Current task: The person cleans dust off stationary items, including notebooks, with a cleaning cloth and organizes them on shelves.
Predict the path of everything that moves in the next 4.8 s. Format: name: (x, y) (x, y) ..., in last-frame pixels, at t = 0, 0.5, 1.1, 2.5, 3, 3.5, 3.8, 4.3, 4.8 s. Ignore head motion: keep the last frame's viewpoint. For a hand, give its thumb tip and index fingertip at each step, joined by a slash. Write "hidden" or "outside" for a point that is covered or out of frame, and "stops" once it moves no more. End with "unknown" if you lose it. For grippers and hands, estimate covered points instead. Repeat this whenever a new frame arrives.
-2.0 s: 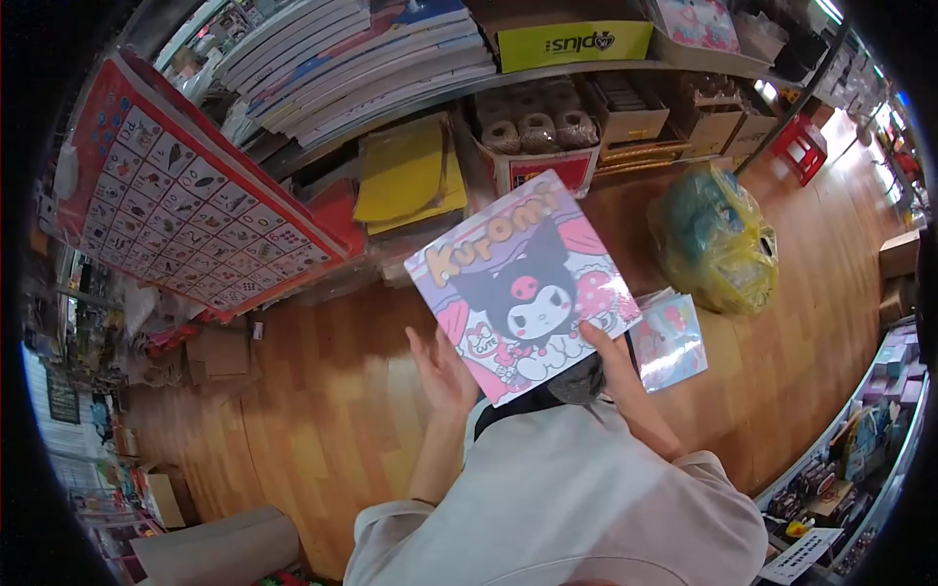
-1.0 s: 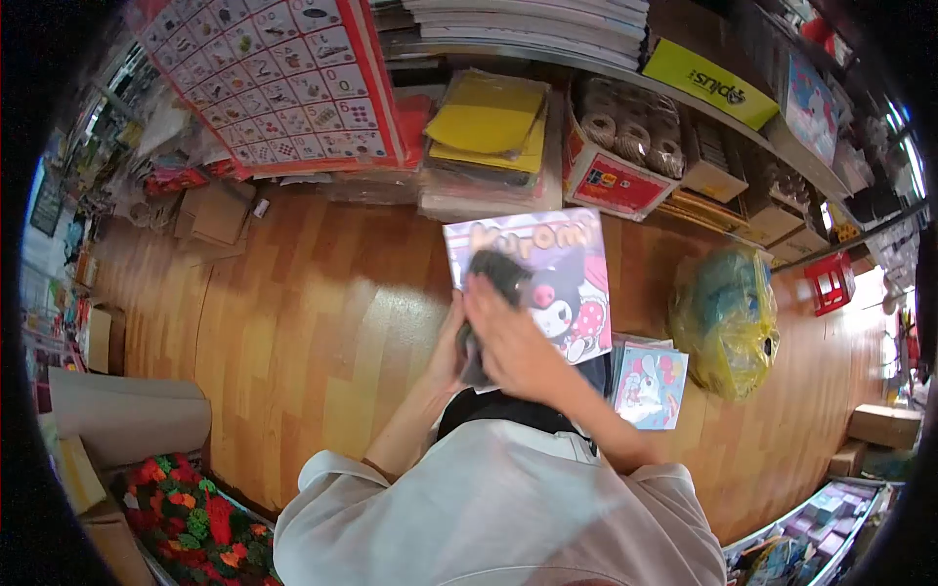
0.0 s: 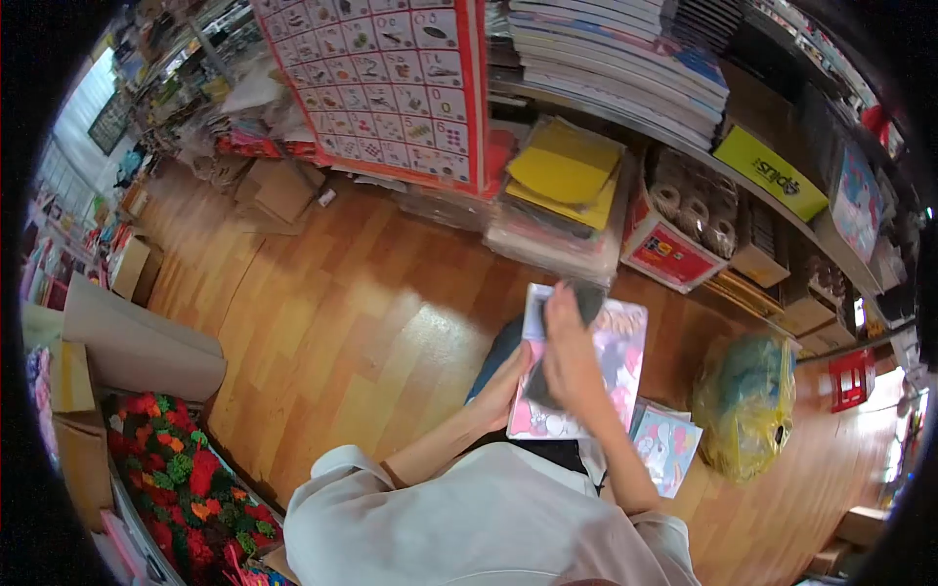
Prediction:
pink canvas kit with Kuromi lettering: (579, 366) (602, 355) (592, 314) (657, 304) (656, 307) (667, 309) (664, 301) (682, 339) (664, 323)
dark grey cleaning cloth: (572, 322) (597, 311) (616, 304) (631, 384) (673, 334) (619, 298) (645, 327) (632, 319) (632, 324)
left hand: (523, 344)/(546, 337) (553, 350)/(572, 342) (554, 345)/(566, 328) (554, 330)/(528, 269) (548, 330)/(574, 336) (546, 332)/(576, 342) (542, 325)/(568, 333) (561, 361)/(568, 356) (536, 321)/(563, 335)
right hand: (552, 350)/(555, 302) (580, 327)/(590, 283) (577, 340)/(582, 297) (629, 363)/(632, 362) (634, 358)/(645, 331) (582, 331)/(615, 287) (614, 343)/(654, 308) (613, 327)/(635, 289) (607, 354)/(633, 314)

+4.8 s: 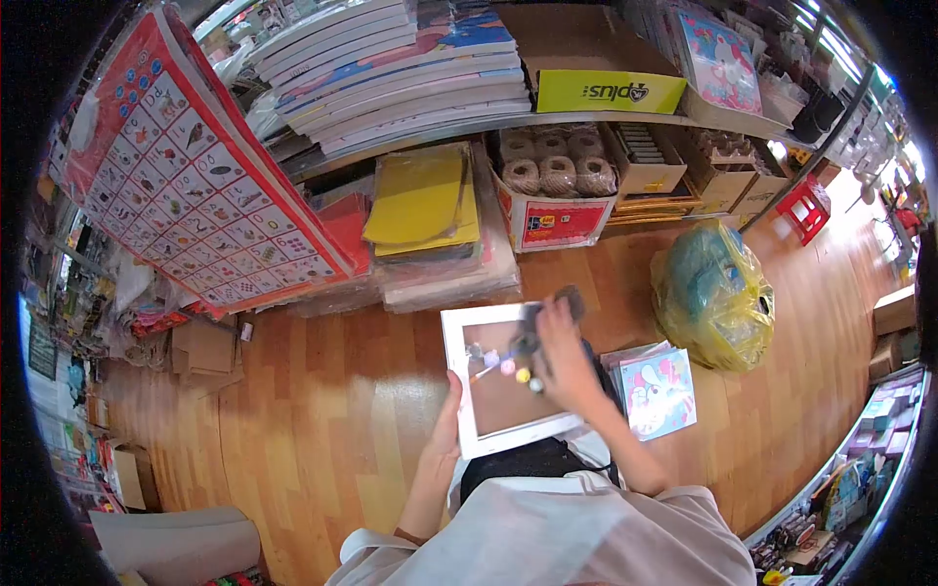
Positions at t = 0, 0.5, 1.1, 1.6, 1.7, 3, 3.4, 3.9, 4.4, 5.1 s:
pink canvas kit with Kuromi lettering: (511, 378) (492, 343) (612, 351) (698, 390) (691, 392) (667, 413) stops
dark grey cleaning cloth: (542, 322) (523, 347) (614, 350) (674, 435) (660, 440) (626, 423) (619, 423) (625, 401) (630, 375) (571, 320)
pale pink cartoon canvas kit: hidden hidden hidden hidden hidden (347, 14) (331, 2) (580, 318) (537, 395) (487, 339)
left hand: (449, 375)/(486, 367) (422, 366)/(455, 339) (495, 347)/(531, 335) (504, 365)/(528, 361) (496, 368)/(518, 363) (321, 45)/(322, 19) (293, 32)/(299, 7) (534, 376)/(557, 366) (459, 402)/(477, 361) (417, 362)/(462, 324)
right hand: (535, 361)/(537, 315) (518, 375)/(519, 327) (597, 389)/(599, 362) (673, 423)/(668, 421) (663, 425)/(662, 424) (610, 407)/(618, 413) (601, 406)/(610, 413) (704, 368)/(642, 324) (599, 394)/(603, 360) (545, 362)/(551, 316)

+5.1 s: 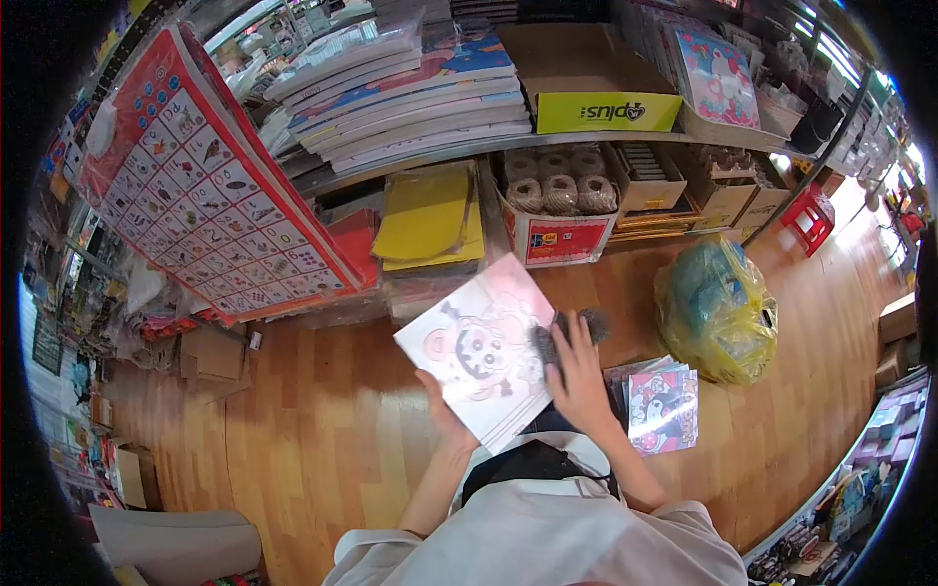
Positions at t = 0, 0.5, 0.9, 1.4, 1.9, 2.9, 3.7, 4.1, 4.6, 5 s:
dark grey cleaning cloth: (569, 334) (553, 307) (560, 304) (483, 340) (506, 367) (602, 335) (522, 334) (538, 322) (553, 317) (526, 362)
pale pink cartoon canvas kit: (487, 352) (527, 385) (524, 380) (553, 409) (485, 341) (542, 405) (520, 389) (518, 389) (520, 383) (498, 374)
left hand: (420, 371)/(464, 337) (456, 373)/(501, 354) (461, 365)/(503, 353) (482, 386)/(515, 377) (446, 368)/(490, 348) (463, 400)/(502, 388) (453, 377)/(493, 361) (457, 378)/(495, 365) (473, 370)/(503, 360) (428, 360)/(473, 348)
right hand: (543, 374)/(549, 330) (517, 358)/(514, 313) (536, 332)/(538, 285) (499, 379)/(478, 334) (477, 461)/(482, 376) (599, 336)/(599, 333) (516, 368)/(517, 321) (511, 360)/(530, 308) (511, 352)/(531, 303) (517, 345)/(532, 301)

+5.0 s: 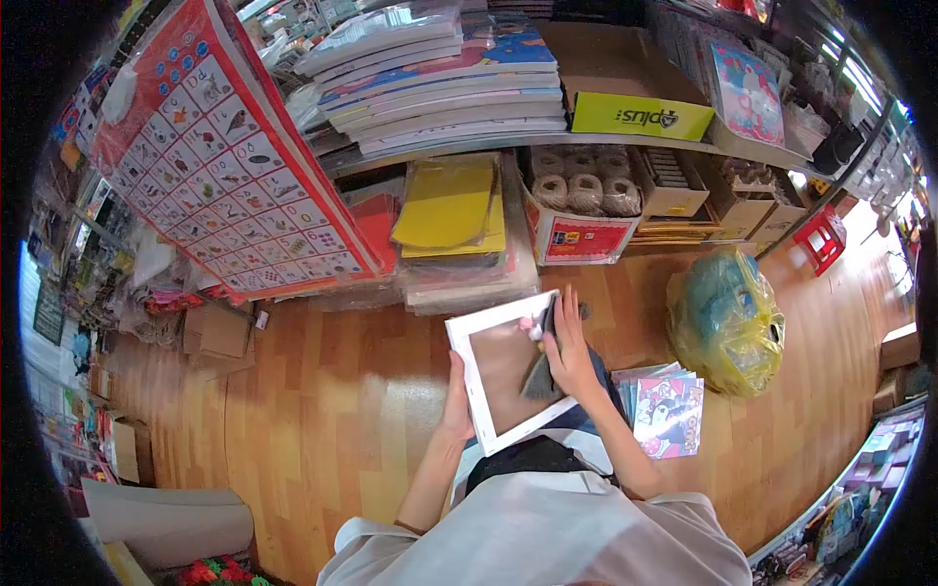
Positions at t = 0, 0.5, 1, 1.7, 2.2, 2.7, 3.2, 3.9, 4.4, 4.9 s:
dark grey cleaning cloth: (545, 359) (520, 321) (584, 351) (678, 451) (665, 425) (624, 401) (577, 370) (659, 361) (644, 338) (548, 353)
pale pink cartoon canvas kit: (516, 369) (493, 349) (505, 347) (698, 407) (676, 415) stops
pastel rainbow Kuromi canvas kit: (381, 29) (381, 29) (381, 29) (381, 29) (381, 29) (381, 29) (381, 29) (593, 295) (552, 340) (550, 355)
left hand: (449, 351)/(492, 341) (428, 334)/(461, 311) (446, 326)/(483, 308) (554, 349)/(573, 348) (514, 357)/(531, 357) (501, 355)/(514, 352) (386, 44)/(373, 14) (537, 345)/(555, 331) (468, 352)/(486, 319) (500, 362)/(515, 344)
right hand: (537, 341)/(555, 298) (491, 349)/(493, 303) (559, 401)/(554, 359) (694, 450)/(686, 443) (674, 433)/(669, 420) (639, 385)/(624, 382) (620, 348)/(585, 342) (666, 356)/(634, 319) (613, 342)/(617, 321) (521, 397)/(527, 349)

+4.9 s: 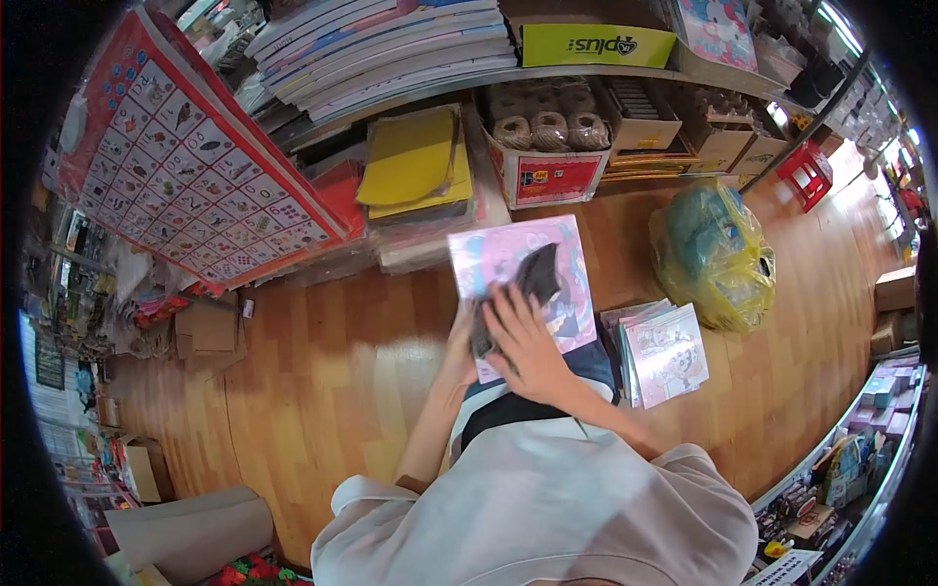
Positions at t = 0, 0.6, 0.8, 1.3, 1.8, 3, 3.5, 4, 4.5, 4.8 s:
dark grey cleaning cloth: (520, 293) (557, 247) (492, 228) (458, 265) (456, 298) (478, 326) (481, 250) (462, 229) (493, 253) (485, 334)
pastel rainbow Kuromi canvas kit: (523, 296) (510, 309) (512, 299) (486, 255) (450, 252) (507, 296) (511, 317) (512, 326) (502, 338) (432, 318)
left hand: (473, 308)/(489, 289) (456, 322)/(471, 297) (471, 309)/(473, 283) (426, 292)/(448, 267) (397, 290)/(427, 265) (432, 300)/(472, 290) (424, 309)/(472, 296) (427, 315)/(475, 317) (427, 322)/(464, 324) (366, 317)/(407, 305)
right hand: (497, 343)/(497, 291) (546, 272)/(556, 219) (478, 295)/(466, 234) (472, 321)/(445, 272) (466, 372)/(435, 320) (476, 382)/(456, 327) (474, 301)/(458, 258) (458, 282)/(442, 235) (489, 292)/(476, 248) (489, 369)/(463, 337)

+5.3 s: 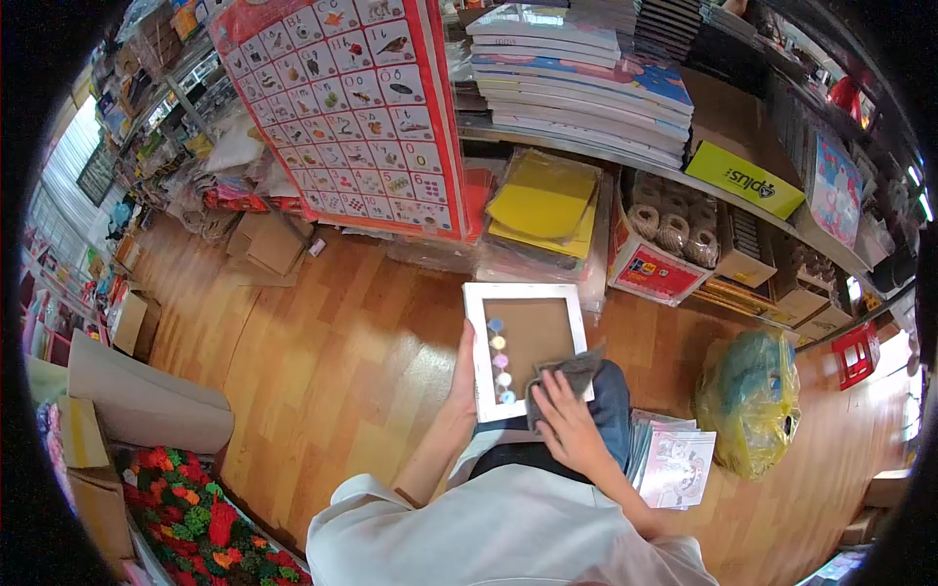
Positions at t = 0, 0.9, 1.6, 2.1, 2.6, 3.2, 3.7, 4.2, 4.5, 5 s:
dark grey cleaning cloth: (561, 384) (609, 326) (654, 414) (673, 460) (628, 450) (675, 488) (638, 519) (646, 516) (622, 471) (632, 486)
pastel rainbow Kuromi canvas kit: (528, 349) (572, 384) (647, 353) (704, 398) (620, 354) (682, 422) (679, 472) (683, 463) stops
left hand: (471, 322)/(509, 332) (520, 349)/(552, 359) (590, 346)/(611, 329) (558, 358)/(563, 343) (582, 378)/(583, 347) (590, 343)/(600, 318) (575, 369)/(588, 352) (566, 325)/(578, 300) (603, 84)/(605, 38) (555, 50)/(566, 22)
right hand: (545, 420)/(543, 381) (573, 362)/(590, 317) (647, 409)/(663, 395) (708, 443)/(706, 442) (623, 434)/(637, 415) (695, 462)/(689, 465) (673, 507)/(663, 506) (656, 479)/(657, 494) (613, 436)/(624, 440) (630, 455)/(637, 457)

